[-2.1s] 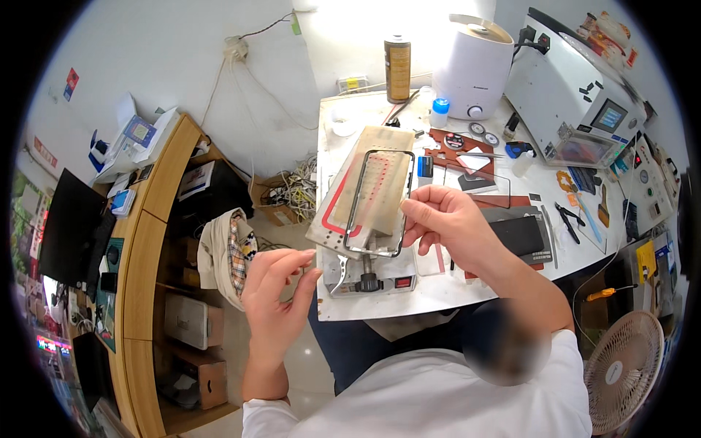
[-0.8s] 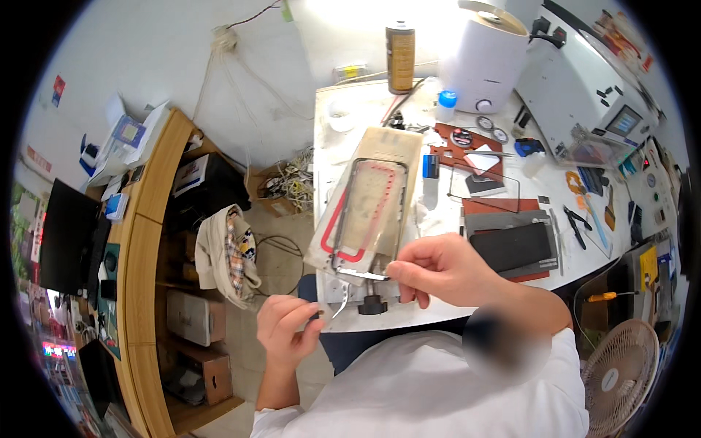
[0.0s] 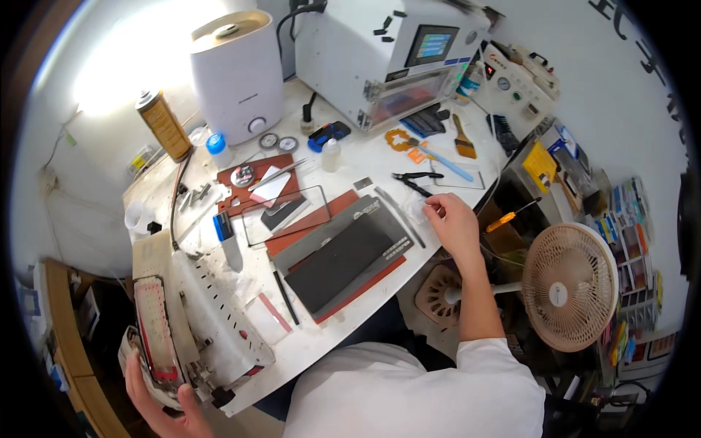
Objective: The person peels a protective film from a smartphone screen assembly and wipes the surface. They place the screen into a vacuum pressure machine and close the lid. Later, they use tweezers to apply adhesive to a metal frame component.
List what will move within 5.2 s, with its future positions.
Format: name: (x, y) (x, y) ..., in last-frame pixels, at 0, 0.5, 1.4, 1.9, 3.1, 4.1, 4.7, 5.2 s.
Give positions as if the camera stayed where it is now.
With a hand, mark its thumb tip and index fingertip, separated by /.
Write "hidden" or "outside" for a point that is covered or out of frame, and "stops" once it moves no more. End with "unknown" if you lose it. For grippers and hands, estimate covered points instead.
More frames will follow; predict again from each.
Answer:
black-handled craft knife: (283, 291) (283, 291) (283, 291) (283, 291) (251, 262) (218, 285) stops
left hand: (186, 384)/(136, 356) (189, 394)/(134, 368) (155, 373)/(139, 357) (120, 356)/(112, 332) (152, 366)/(142, 314) (182, 382)/(163, 301) (182, 380)/(164, 300) (197, 400)/(180, 321)
right hand: (428, 208)/(432, 202) (305, 306)/(297, 301) (275, 286)/(268, 284) (298, 308)/(291, 308) (235, 275)/(221, 268) (200, 295)/(177, 282) stops

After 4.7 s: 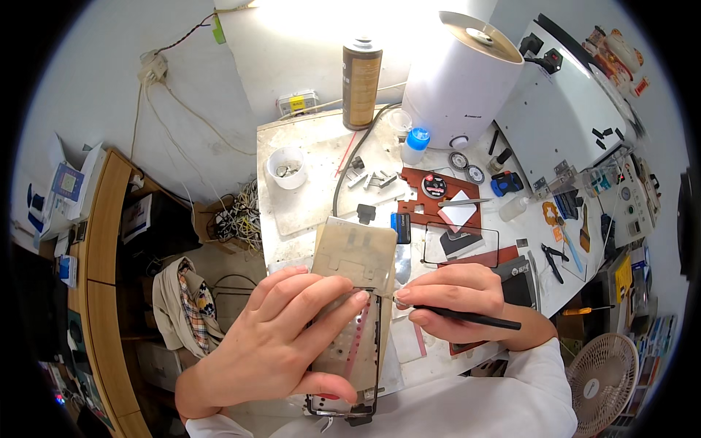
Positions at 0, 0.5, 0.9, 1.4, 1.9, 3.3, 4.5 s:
black-handled craft knife: (451, 313) (451, 314) (450, 313) (447, 311) (446, 307) (448, 301) (441, 292)
left hand: (358, 404)/(351, 303) (377, 429)/(375, 336) (379, 426)/(375, 339) stops
right hand: (412, 314)/(403, 293) (409, 311)/(402, 293) (408, 310)/(403, 293) (407, 309)/(400, 293) (404, 308)/(397, 291) (407, 303)/(397, 289) (402, 301)/(392, 284)

